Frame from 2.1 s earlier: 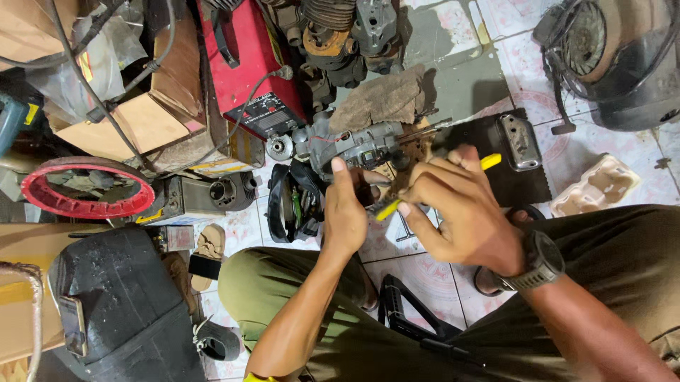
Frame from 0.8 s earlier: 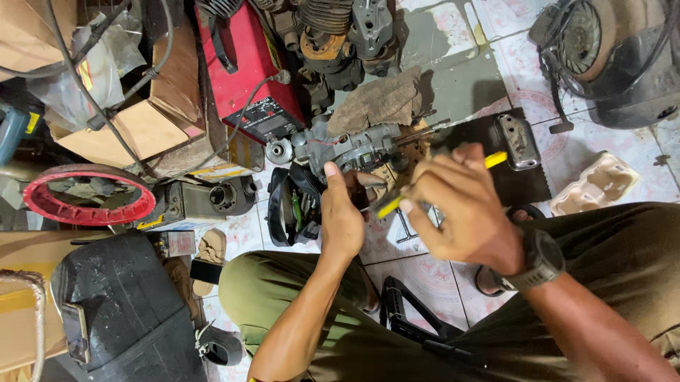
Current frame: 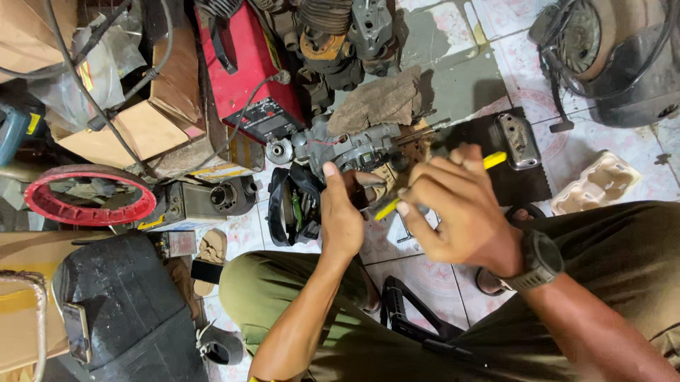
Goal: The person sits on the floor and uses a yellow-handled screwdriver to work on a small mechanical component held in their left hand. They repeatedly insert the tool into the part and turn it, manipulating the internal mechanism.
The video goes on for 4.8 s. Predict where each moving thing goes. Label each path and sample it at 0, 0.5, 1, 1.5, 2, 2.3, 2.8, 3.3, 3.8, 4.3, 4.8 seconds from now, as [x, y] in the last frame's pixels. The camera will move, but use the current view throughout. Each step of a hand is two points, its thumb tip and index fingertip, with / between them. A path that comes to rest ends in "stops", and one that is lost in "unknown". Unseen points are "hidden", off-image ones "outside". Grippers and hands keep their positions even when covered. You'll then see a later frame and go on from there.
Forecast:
yellow-handled brush tool: [440, 186] [448, 179] [452, 175] [455, 172] [448, 180] [457, 174] [451, 174] [434, 193] [441, 177] [436, 181] [433, 186]
left hand: [328, 166]/[382, 178] [325, 168]/[382, 181] [324, 168]/[381, 183] [322, 166]/[378, 179] [324, 169]/[376, 180] [324, 170]/[378, 183] [322, 169]/[383, 176] [335, 166]/[396, 186] [329, 170]/[391, 185] [330, 168]/[385, 186] [327, 167]/[385, 183]
right hand: [402, 201]/[409, 207] [413, 193]/[422, 200] [414, 190]/[423, 193] [416, 183]/[424, 192] [412, 195]/[421, 202] [417, 187]/[426, 194] [426, 181]/[427, 177] [407, 199]/[403, 195] [418, 206]/[411, 175] [406, 201]/[414, 194] [401, 205]/[420, 208]

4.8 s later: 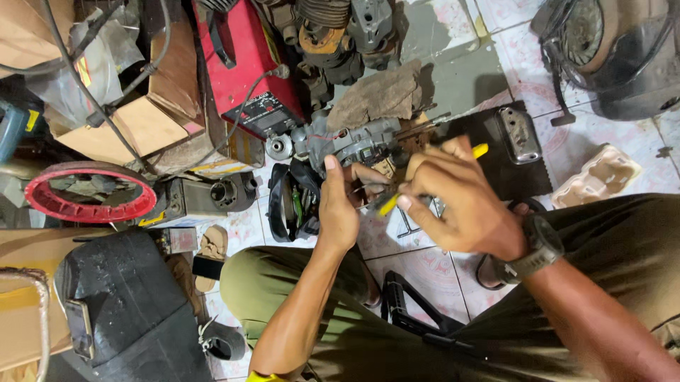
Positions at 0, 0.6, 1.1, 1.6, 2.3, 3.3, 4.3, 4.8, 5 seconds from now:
yellow-handled brush tool: [433, 180] [446, 169] [445, 171] [445, 174] [436, 183] [439, 183] [444, 180] [452, 173] [457, 168]
left hand: [327, 162]/[385, 178] [326, 163]/[385, 178] [328, 161]/[385, 177] [328, 162]/[388, 177] [328, 160]/[389, 178] [329, 166]/[372, 158] [328, 164]/[370, 158] stops
right hand: [401, 200]/[420, 203] [412, 187]/[429, 193] [408, 190]/[426, 194] [408, 192]/[427, 197] [402, 202]/[419, 208] [403, 203]/[418, 209] [408, 199]/[425, 204] [418, 189]/[431, 194] [418, 185]/[434, 189]

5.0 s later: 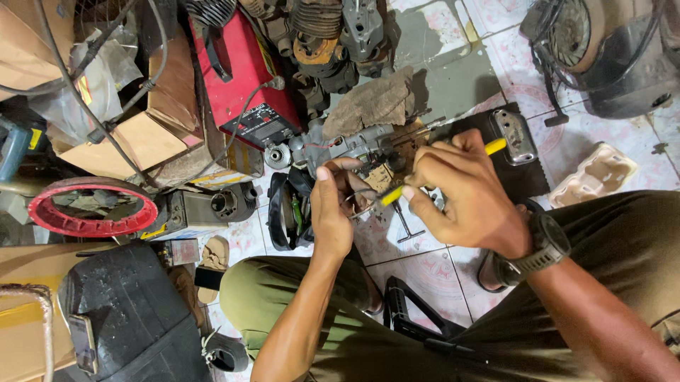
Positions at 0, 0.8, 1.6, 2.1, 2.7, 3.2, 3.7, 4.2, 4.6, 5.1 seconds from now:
yellow-handled brush tool: [443, 172] [422, 193] [425, 184] [427, 181] [420, 188] [428, 184] [436, 176] [438, 172] [423, 191] [455, 164]
left hand: [317, 171]/[357, 165] [327, 170]/[369, 156] [317, 173]/[360, 156] [313, 174]/[355, 157] [313, 173]/[352, 157] [314, 173]/[352, 159] [309, 175]/[349, 160] [311, 175]/[350, 158] [318, 174]/[358, 158] [311, 172]/[347, 156]
right hand: [406, 190]/[421, 193] [391, 197]/[393, 193] [400, 200]/[406, 191] [399, 200]/[407, 205] [389, 207]/[400, 214] [397, 204]/[408, 211] [406, 194]/[417, 201] [406, 190]/[415, 197] [391, 210]/[404, 221] [418, 183]/[426, 188]

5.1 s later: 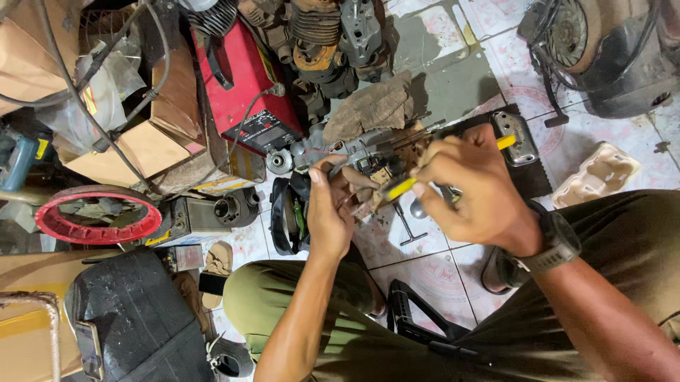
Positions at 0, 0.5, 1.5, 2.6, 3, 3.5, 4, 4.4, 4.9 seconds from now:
yellow-handled brush tool: [450, 167] [432, 181] [434, 173] [422, 175] [417, 186] [418, 191] [418, 199] [423, 186] [427, 177]
left hand: [309, 177]/[345, 161] [315, 172]/[343, 152] [319, 180]/[357, 162] [307, 182]/[343, 157] [309, 183]/[343, 158] [313, 182]/[333, 161] [304, 191]/[322, 163] [297, 188]/[337, 172] [364, 235]/[357, 228]
right hand: [414, 186]/[422, 191] [401, 202]/[404, 177] [420, 186]/[417, 170] [397, 194]/[406, 195] [392, 210]/[400, 212] [391, 211]/[401, 218] [388, 222]/[396, 226] [396, 204]/[400, 204] [404, 190]/[404, 192]

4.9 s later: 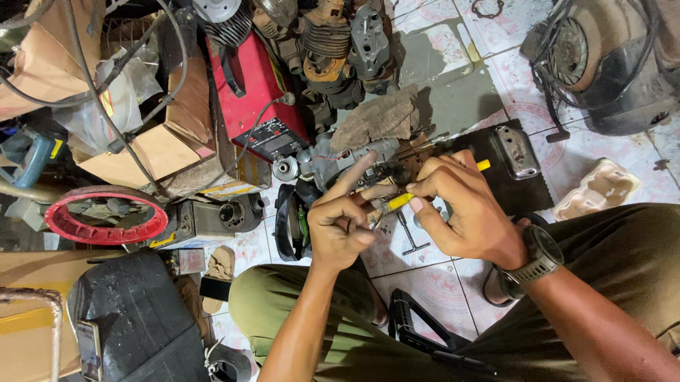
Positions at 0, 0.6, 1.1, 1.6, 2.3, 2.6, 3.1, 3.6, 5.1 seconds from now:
yellow-handled brush tool: [437, 185] [455, 168] [451, 169] [450, 176] [448, 173] [430, 184] [426, 203] stops
thin metal ring: [367, 212] [364, 201] [373, 191] [375, 191] [377, 181] [375, 185] [388, 201] stops
left hand: [375, 238]/[366, 232] [379, 197]/[368, 204] [357, 187]/[368, 195] [383, 198]/[378, 198] [353, 192]/[364, 162] [378, 207]/[339, 159] [409, 238]/[343, 167] [406, 239]/[342, 169] [403, 243]/[342, 169]
right hand: [414, 196]/[414, 198] [431, 175]/[430, 174] [432, 175]/[432, 169] [421, 177]/[422, 183] [438, 171]/[437, 165] [421, 186]/[421, 181] [403, 215]/[410, 219] [407, 219]/[415, 229] [404, 215]/[415, 227]

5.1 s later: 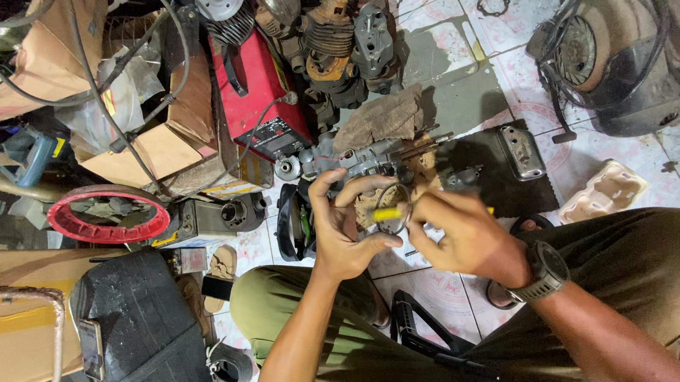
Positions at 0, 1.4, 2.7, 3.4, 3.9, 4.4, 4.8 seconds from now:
yellow-handled brush tool: [432, 212] [426, 221] [429, 208] [426, 206] [430, 208] [439, 201] [438, 197]
left hand: [409, 249]/[346, 172] [402, 253]/[344, 180] [403, 248]/[340, 176] [404, 248]/[342, 176] [404, 247]/[334, 170] [412, 234]/[342, 165] [414, 230]/[336, 167]
right hand: [409, 219]/[420, 232] [408, 229]/[419, 234] [405, 216]/[414, 223] [409, 208]/[419, 218] [406, 215]/[419, 226] [413, 211]/[423, 219] [413, 209]/[423, 213]

